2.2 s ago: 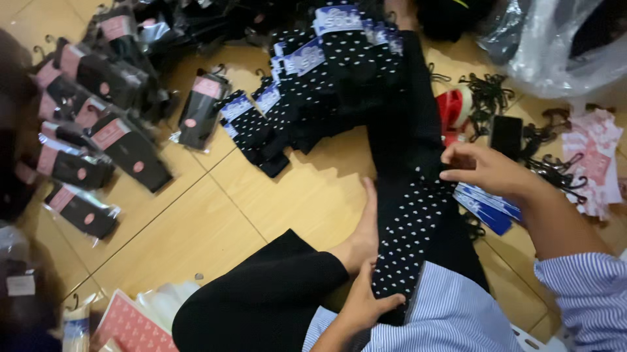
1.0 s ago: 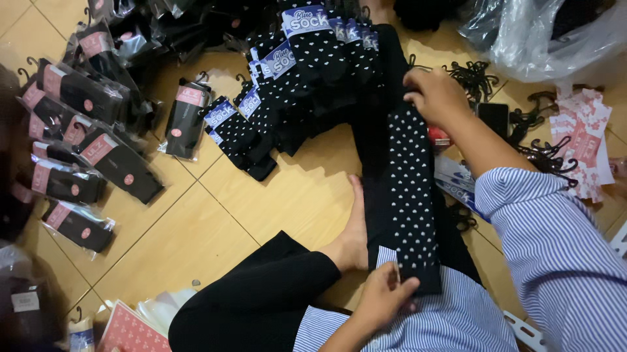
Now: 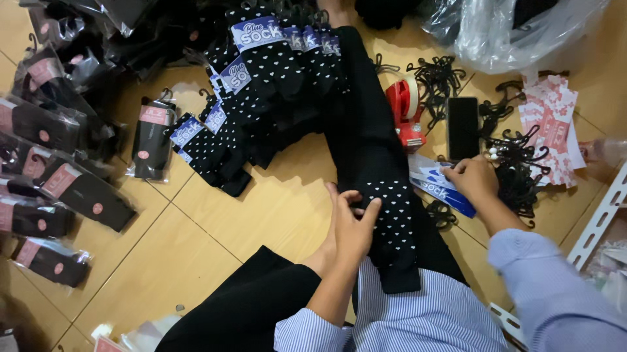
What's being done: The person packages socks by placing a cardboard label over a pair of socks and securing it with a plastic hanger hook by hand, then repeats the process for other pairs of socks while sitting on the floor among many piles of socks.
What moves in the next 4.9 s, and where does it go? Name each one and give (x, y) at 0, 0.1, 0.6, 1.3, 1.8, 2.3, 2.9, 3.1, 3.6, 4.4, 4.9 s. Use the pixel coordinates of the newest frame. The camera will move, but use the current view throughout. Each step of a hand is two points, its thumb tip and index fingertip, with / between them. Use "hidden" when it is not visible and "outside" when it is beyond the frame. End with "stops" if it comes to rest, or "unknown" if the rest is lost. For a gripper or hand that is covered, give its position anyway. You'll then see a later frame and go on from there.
black heart-patterned sock pair: (394, 230) (393, 230) (387, 243) (387, 252) (385, 243) (392, 252) (389, 251) (381, 253) (376, 245) (366, 257) (363, 256)
blue cardboard sock label: hidden hidden hidden hidden (449, 178) (451, 182) (381, 217) (379, 220) (371, 217) (372, 224) (363, 221)
black plastic hanger hook: hidden hidden (449, 166) (393, 186) (376, 183) (380, 183) (383, 182) (380, 183) (364, 174) (370, 181) (374, 222)
left hand: (376, 202)/(356, 195) (390, 207)/(363, 195) (395, 213)/(380, 194) (400, 219)/(398, 205) (375, 204)/(354, 184) (383, 223)/(371, 199) (388, 235)/(340, 196) (389, 214)/(340, 180) (368, 200)/(364, 216) (372, 225)/(356, 199) (367, 225)/(369, 214)
right hand: (444, 171)/(455, 175) (445, 171)/(452, 172) (453, 170)/(457, 174) (429, 174)/(404, 188) (460, 191)/(475, 173) (467, 188)/(471, 180) (404, 215)/(402, 186) (403, 219)/(398, 186) (379, 217)/(396, 183) (380, 228)/(405, 186) (422, 144)/(422, 139)

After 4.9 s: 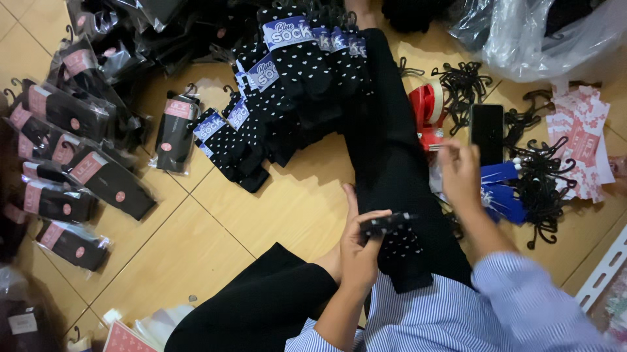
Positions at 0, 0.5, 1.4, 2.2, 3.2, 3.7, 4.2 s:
black heart-patterned sock pair: (399, 247) (378, 248) (279, 211) (234, 146) (168, 226) stops
blue cardboard sock label: (386, 219) (377, 231) (263, 198) (216, 128) (128, 223) stops
black plastic hanger hook: (392, 223) (396, 273) (250, 178) hidden hidden hidden hidden
bundle of black heart-patterned socks: (413, 14) (413, 14) (413, 14) outside (323, 288) (328, 304) (299, 322)
yellow tie string: hidden hidden outside outside (280, 268) (232, 314) (329, 248)
yellow tie string: hidden hidden hidden hidden (401, 315) (405, 316) (366, 290)
left hand: (385, 225)/(388, 214) (384, 251)/(383, 241) (277, 213)/(264, 202) (252, 182)/(229, 177) (338, 296)/(331, 259) (310, 299)/(307, 279) (239, 317)/(244, 299)
right hand: (443, 148)/(443, 143) (437, 158)/(437, 163) (374, 209)/(367, 194) (399, 34)/(406, 7) (267, 222)/(258, 214) (272, 253)/(274, 242) (421, 147)/(421, 143)

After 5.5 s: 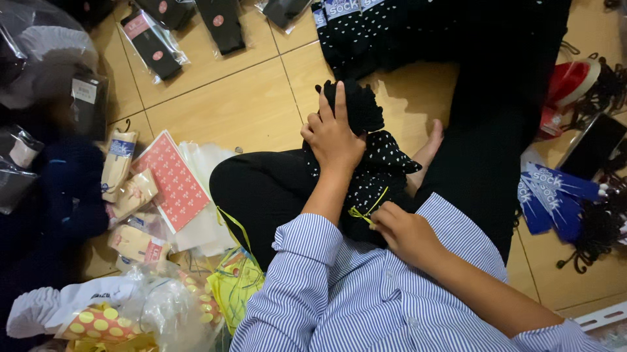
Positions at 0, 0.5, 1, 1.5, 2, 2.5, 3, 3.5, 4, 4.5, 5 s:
bundle of black heart-patterned socks: (364, 161) (367, 170) (380, 153) (371, 156) (417, 190) (384, 176) (391, 155) (384, 171) (392, 151) stops
yellow tie string: (368, 210) (448, 229) (476, 88) (240, 245) hidden hidden hidden hidden hidden hidden hidden
black heart-patterned sock pair: hidden hidden hidden hidden hidden hidden hidden hidden (424, 150) (493, 164) (482, 189)
left hand: (361, 134)/(338, 84) (358, 142)/(342, 96) (364, 133)/(324, 92) (359, 136)/(308, 99) (397, 142)/(348, 45) (338, 177)/(333, 145) (375, 224)/(357, 179) (375, 223)/(359, 186) (411, 190)/(391, 139) (450, 233)/(440, 230) (479, 141)/(438, 121)
right hand: (376, 227)/(375, 225) (563, 221)/(559, 209) (623, 212)/(619, 195) (289, 215)/(256, 202) (448, 151)/(374, 63) (426, 232)/(399, 114) (413, 73)/(418, 81) (401, 90)/(398, 80) (482, 92)/(479, 78) (552, 80)/(556, 71) (479, 212)/(474, 208)

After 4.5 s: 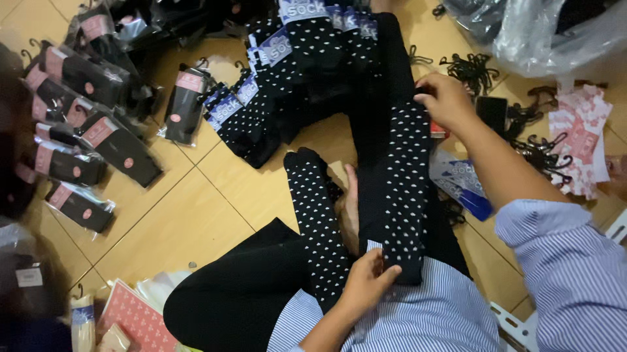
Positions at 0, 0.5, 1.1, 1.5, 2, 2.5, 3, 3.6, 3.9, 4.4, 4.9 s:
black heart-patterned sock pair: (407, 186) (405, 216) (404, 221) (414, 223) (417, 227) (404, 229) (402, 234) (397, 220) (397, 213) (399, 211) (392, 216)
black plastic hanger hook: hidden hidden (446, 201) (462, 165) (417, 176) (409, 169) (403, 172) (382, 159) (378, 153) (393, 149) (403, 220)
blue cardboard sock label: hidden (478, 163) (478, 163) (473, 164) (468, 166) (463, 168) (393, 202) (384, 197) (380, 195) (390, 189) (387, 199)
left hand: (399, 267)/(390, 267) (383, 174)/(349, 165) (409, 198)/(382, 178) (413, 202)/(404, 183) (418, 206)/(415, 187) (399, 193)/(398, 189) (399, 212)/(354, 162) (383, 194)/(374, 204) (380, 187)/(376, 196) (374, 204)/(358, 184) (387, 203)/(386, 200)
right hand: (419, 95)/(418, 87) (411, 240)/(404, 239) (455, 217)/(447, 212) (464, 176)/(464, 176) (439, 172)/(429, 174) (477, 162)/(476, 158) (415, 199)/(414, 180) (409, 199)/(419, 177) (392, 192)/(412, 157) (404, 194)/(436, 156) (443, 143)/(450, 130)

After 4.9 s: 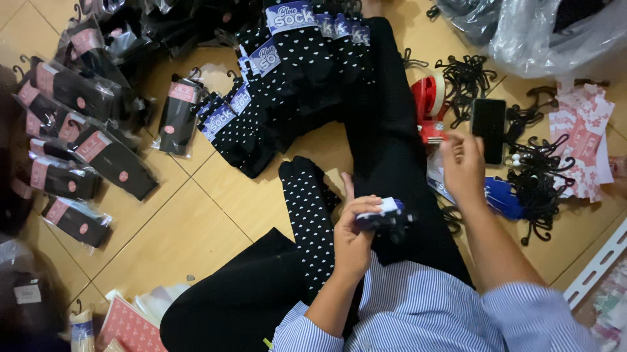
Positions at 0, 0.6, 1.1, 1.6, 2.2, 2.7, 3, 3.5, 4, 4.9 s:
black heart-patterned sock pair: (389, 227) (386, 235) (365, 242) (244, 143) stops
black plastic hanger hook: (399, 233) (392, 260) (370, 269) hidden hidden hidden hidden hidden hidden hidden
blue cardboard sock label: (382, 210) (379, 219) (358, 225) (229, 123) stops
black heart-patterned sock pair: hidden hidden hidden (311, 239) (316, 238) (403, 196) (402, 216) (400, 228) (410, 227) (413, 242)
black plastic hanger hook: hidden hidden hidden hidden hidden hidden hidden (470, 112) (479, 98) (416, 186)
left hand: (382, 216)/(380, 212) (383, 232)/(380, 227) (350, 248)/(346, 230) (260, 259)/(242, 242) (302, 231)/(276, 211) (398, 277)/(389, 266) (378, 218)/(355, 195) (385, 200)/(371, 189) (409, 204)/(396, 193) (409, 214)/(407, 201)
right hand: (439, 149)/(446, 136) (429, 150)/(428, 149) (373, 229)/(361, 208) (302, 158)/(292, 148) (312, 194)/(309, 189) (408, 103)/(404, 96) (427, 185)/(410, 170) (460, 126)/(463, 122) (471, 106)/(473, 99) (439, 178)/(427, 181)

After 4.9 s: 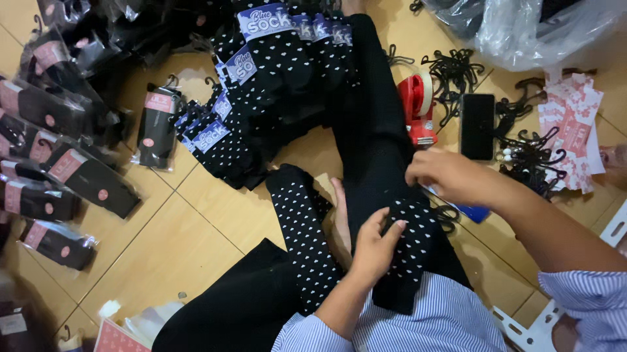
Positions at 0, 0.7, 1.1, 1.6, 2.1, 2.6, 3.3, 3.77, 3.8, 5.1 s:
black heart-patterned sock pair: (406, 249) (397, 245) (389, 238) (390, 241) (391, 243) (386, 235) (385, 235) (381, 241) (381, 241) (224, 154)
black plastic hanger hook: (407, 191) (405, 185) (387, 179) (384, 181) (381, 182) (367, 175) (371, 180) (387, 263) (387, 263) hidden
blue cardboard sock label: hidden hidden (459, 181) (392, 183) (375, 218) (368, 221) (378, 217) (373, 225) (372, 225) (210, 132)
left hand: (400, 221)/(398, 207) (395, 209)/(388, 198) (376, 196)/(374, 201) (386, 213)/(371, 196) (375, 210)/(343, 188) (366, 217)/(359, 199) (370, 218)/(356, 189) (373, 243)/(372, 233) (374, 242)/(373, 234) (231, 178)/(203, 174)
right hand: (429, 182)/(417, 185) (444, 180)/(445, 170) (475, 189)/(482, 180) (424, 192)/(426, 173) (397, 209)/(407, 185) (386, 213)/(409, 175) (383, 223)/(401, 184) (434, 135)/(432, 138) (435, 138)/(433, 141) (291, 180)/(288, 174)

